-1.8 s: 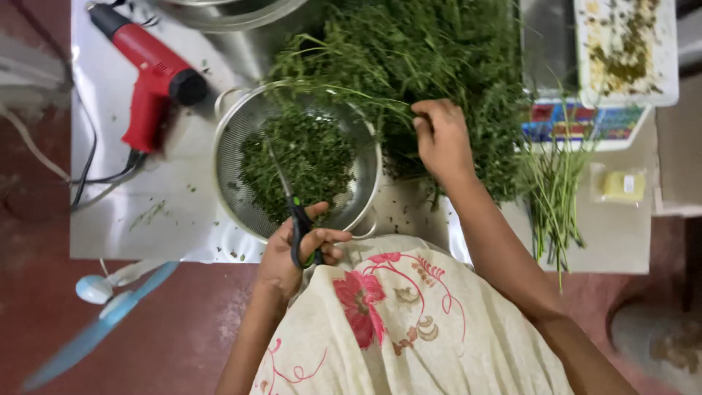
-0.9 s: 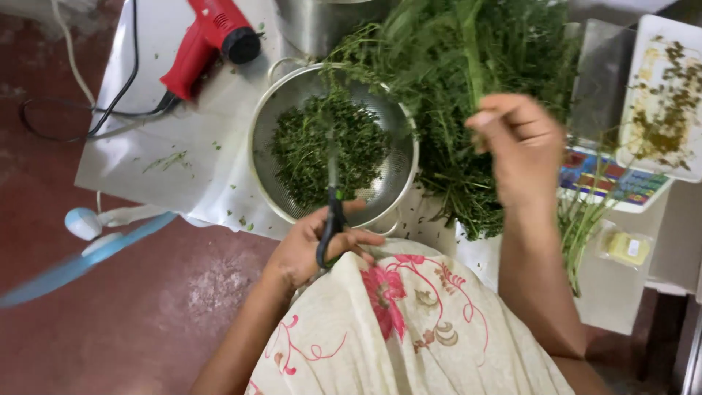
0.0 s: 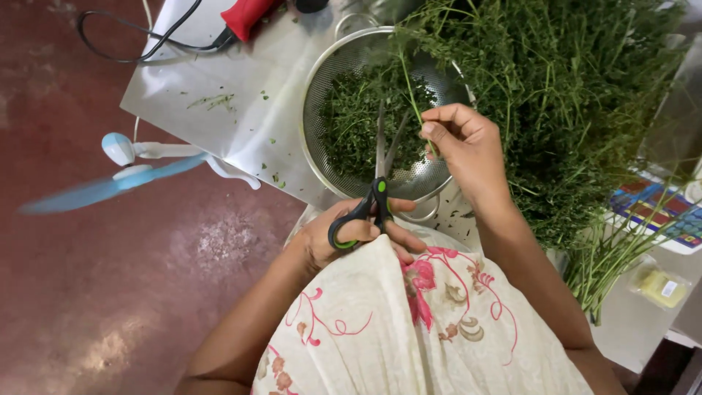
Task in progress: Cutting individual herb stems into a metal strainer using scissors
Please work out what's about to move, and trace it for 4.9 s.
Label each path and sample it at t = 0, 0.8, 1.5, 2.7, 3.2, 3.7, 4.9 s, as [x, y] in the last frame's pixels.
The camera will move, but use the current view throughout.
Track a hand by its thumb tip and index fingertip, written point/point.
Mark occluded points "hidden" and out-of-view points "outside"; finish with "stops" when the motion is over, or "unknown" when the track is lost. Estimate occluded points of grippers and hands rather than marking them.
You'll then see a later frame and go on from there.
black and green scissors: [381, 188] [387, 187] [386, 184] [369, 182] [372, 185] [369, 182] [363, 173]
green herb stem: [410, 88] [396, 84] [394, 93] [399, 92] [398, 89] [397, 82] [406, 83]
left hand: [377, 235]/[414, 206] [378, 229]/[414, 213] [376, 226]/[411, 210] [369, 228]/[395, 201] [371, 231]/[399, 206] [370, 231]/[396, 201] [360, 218]/[397, 188]
right hand: [425, 124]/[425, 115] [426, 121]/[423, 115] [427, 128]/[424, 125] [425, 129]/[422, 118] [426, 126]/[415, 104] [435, 123]/[415, 107] [449, 117]/[440, 102]

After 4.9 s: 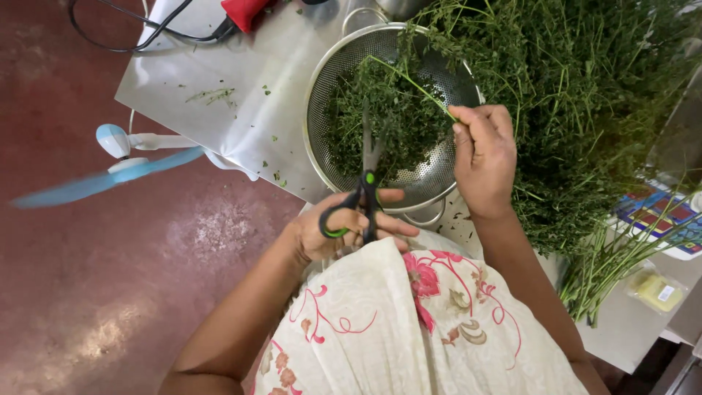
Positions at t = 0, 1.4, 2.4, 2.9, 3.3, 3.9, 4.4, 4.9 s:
black and green scissors: [370, 179] [377, 172] [381, 169] [381, 164] [369, 166] [391, 164] [364, 163] [386, 135]
green herb stem: [416, 86] [420, 102] [416, 116] [412, 133] [440, 127] [456, 146] [676, 218] hidden
left hand: [366, 226]/[404, 194] [383, 219]/[404, 189] [388, 213]/[406, 196] [384, 202]/[407, 196] [374, 213]/[404, 184] [385, 209]/[411, 195] [373, 199]/[382, 183] [402, 176]/[405, 157]
right hand: [460, 122]/[451, 106] [455, 141]/[450, 129] [455, 151]/[449, 140] [445, 163]/[440, 152] [485, 163]/[479, 154] [513, 173]/[502, 168] [669, 231]/[679, 232] [645, 291]/[673, 285]

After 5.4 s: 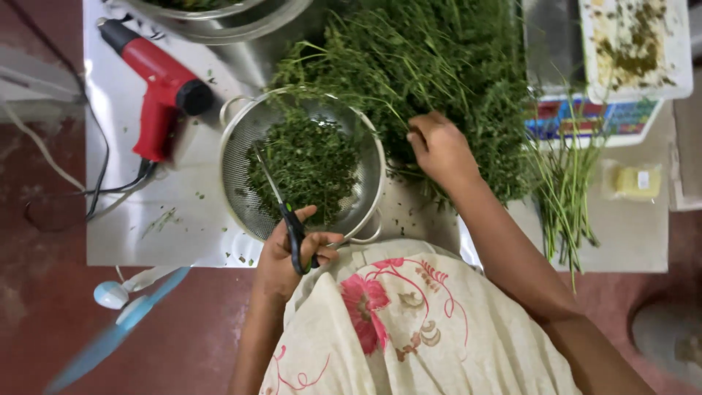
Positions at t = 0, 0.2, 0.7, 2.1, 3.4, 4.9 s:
black and green scissors: [285, 212] [274, 227] [282, 215] [321, 223] [312, 203] [294, 221]
green herb stem: [393, 110] [400, 93] [475, 50] [298, 149] [327, 143] [347, 152]
left hand: [318, 236]/[315, 209] [305, 246]/[299, 221] [316, 241]/[309, 205] [320, 265]/[361, 233] [319, 239]/[345, 218] [305, 260]/[334, 225]
right hand: [412, 136]/[409, 126] [416, 125]/[411, 125] [474, 65]/[471, 65] [346, 166]/[343, 165] [382, 166]/[377, 164] [401, 166]/[393, 171]

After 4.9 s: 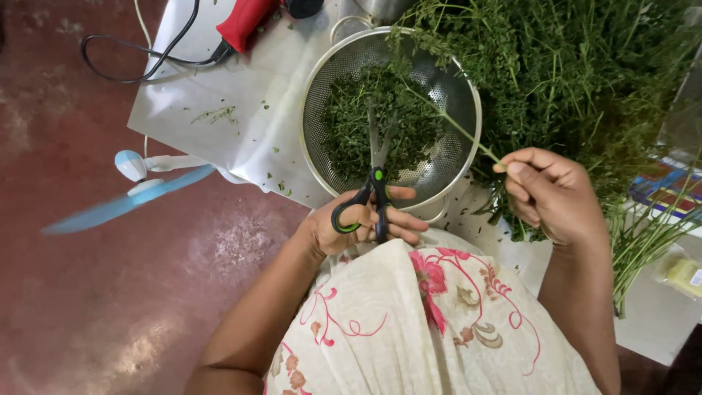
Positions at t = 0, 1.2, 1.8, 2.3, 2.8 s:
black and green scissors: [378, 176] [395, 164] [408, 153] [392, 156] [387, 159]
green herb stem: [458, 128] [569, 163] [661, 251] hidden hidden
left hand: [377, 219]/[414, 197] [407, 200]/[416, 191] [419, 196]/[429, 174] [408, 199]/[417, 175] [407, 199]/[413, 179]
right hand: [511, 168]/[498, 169] [609, 206]/[594, 207] [642, 268]/[655, 271] outside [676, 362]/[596, 368]

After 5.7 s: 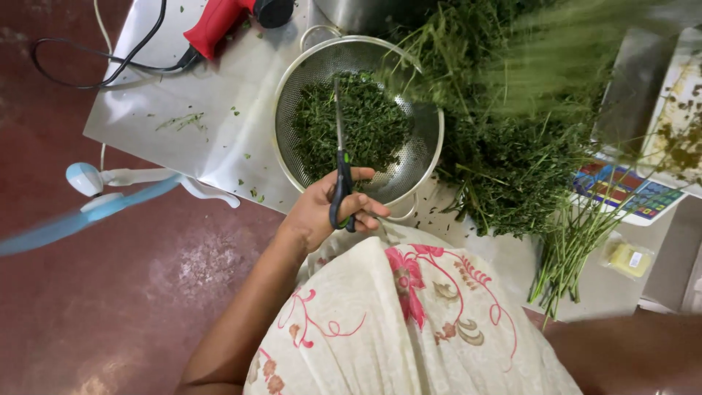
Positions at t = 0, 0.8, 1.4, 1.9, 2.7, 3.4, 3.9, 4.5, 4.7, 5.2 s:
black and green scissors: [343, 159] [353, 208] [382, 190] [379, 189] [377, 186] [381, 183] [337, 157] [355, 201] [354, 193] [365, 164]
green herb stem: [559, 49] [375, 51] [379, 86] [448, 70] [392, 127] [392, 142] [440, 90] [408, 96] [410, 101] [406, 146]
left hand: [365, 198]/[372, 172] [352, 244]/[383, 233] [390, 226]/[407, 217] [386, 227]/[402, 218] [373, 235]/[406, 205] [382, 228]/[405, 210] [355, 195]/[372, 173] [360, 251]/[387, 212] [357, 247]/[402, 196] [368, 214]/[406, 182]
right hand: [657, 133]/[638, 127] [397, 101]/[389, 88] [401, 140]/[397, 125] [457, 128]/[458, 114] [433, 165]/[429, 154] [440, 176]/[435, 166] [476, 159]/[473, 150] [444, 155]/[438, 143] [447, 162]/[442, 149] [451, 189]/[446, 181]

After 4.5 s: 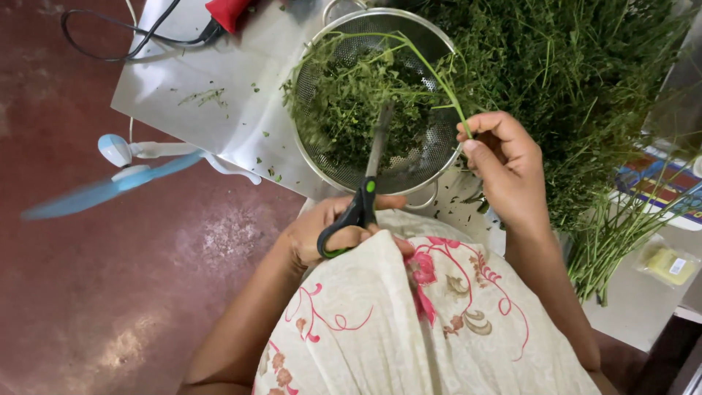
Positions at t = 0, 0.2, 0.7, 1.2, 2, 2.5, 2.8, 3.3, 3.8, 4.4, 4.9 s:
black and green scissors: [370, 187] [368, 178] [382, 148] [382, 165] [400, 171] [386, 162] [380, 142] [360, 143] [356, 130] [333, 140] [352, 152]
green herb stem: [434, 75] [436, 80] [429, 129] [474, 113] [502, 115] [481, 124] [462, 139] [673, 200] hidden hidden hidden
leafy herb sprig: hidden hidden hidden hidden hidden hidden hidden [457, 92] [457, 92] [432, 80] outside
left hand: [371, 239]/[402, 199] [367, 235]/[420, 184] [382, 200]/[425, 169] [385, 213]/[407, 192] [393, 216]/[421, 180] [389, 208]/[411, 163] [383, 193]/[407, 155] [376, 181]/[388, 162] [376, 169]/[383, 142] [357, 179]/[363, 144] [369, 200]/[382, 162]
right hand: [469, 141]/[464, 127] [472, 149]/[468, 135] [474, 179]/[469, 169] [511, 174]/[507, 162] [526, 186]/[525, 174] [511, 189]/[509, 178] [506, 194]/[502, 188] [657, 226]/[668, 224] [651, 232]/[694, 225] [491, 115]/[498, 107] [546, 76]/[546, 75]

